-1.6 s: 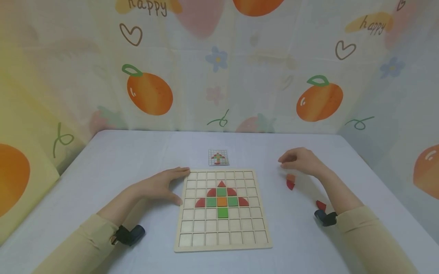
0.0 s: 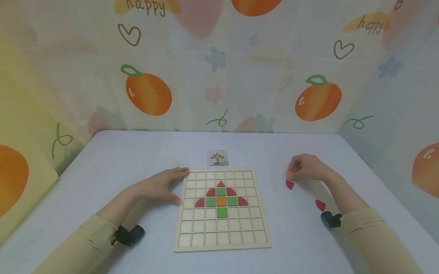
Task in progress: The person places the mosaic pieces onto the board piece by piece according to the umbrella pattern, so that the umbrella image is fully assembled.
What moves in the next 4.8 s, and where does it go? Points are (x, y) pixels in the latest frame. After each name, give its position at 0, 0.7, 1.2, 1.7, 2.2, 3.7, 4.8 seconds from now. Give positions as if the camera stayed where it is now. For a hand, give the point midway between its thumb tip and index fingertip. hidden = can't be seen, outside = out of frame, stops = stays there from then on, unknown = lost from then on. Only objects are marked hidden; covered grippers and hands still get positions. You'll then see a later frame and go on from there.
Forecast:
orange square mosaic tile: (290, 175) (279, 171) (256, 177) (238, 195) (227, 213) (223, 225) (223, 224)
right hand: (284, 174) (273, 170) (251, 177) (232, 194) (223, 210) (220, 219) (267, 178)

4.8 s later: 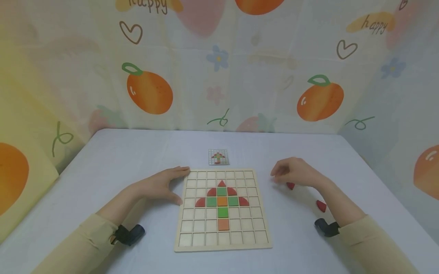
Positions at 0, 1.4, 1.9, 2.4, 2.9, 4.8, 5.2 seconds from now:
red quarter-circle mosaic tile: (290, 186) (291, 184) (288, 183) (274, 179) (250, 187) (224, 238) (224, 238)
right hand: (269, 178) (286, 185) (282, 183) (267, 179) (244, 187) (222, 233) (223, 234)

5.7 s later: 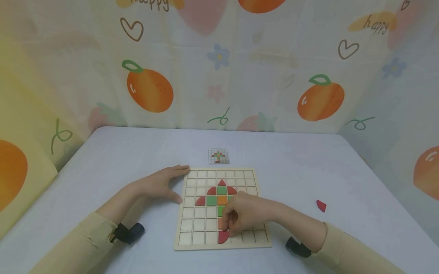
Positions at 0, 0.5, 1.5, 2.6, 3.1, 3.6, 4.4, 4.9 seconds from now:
red quarter-circle mosaic tile: (322, 205) (322, 206) (322, 206) (304, 196) (295, 194) (272, 190) (229, 217) hidden
right hand: (223, 232) (243, 209) (313, 202) (300, 198) (286, 196) (264, 189) (221, 213) unknown

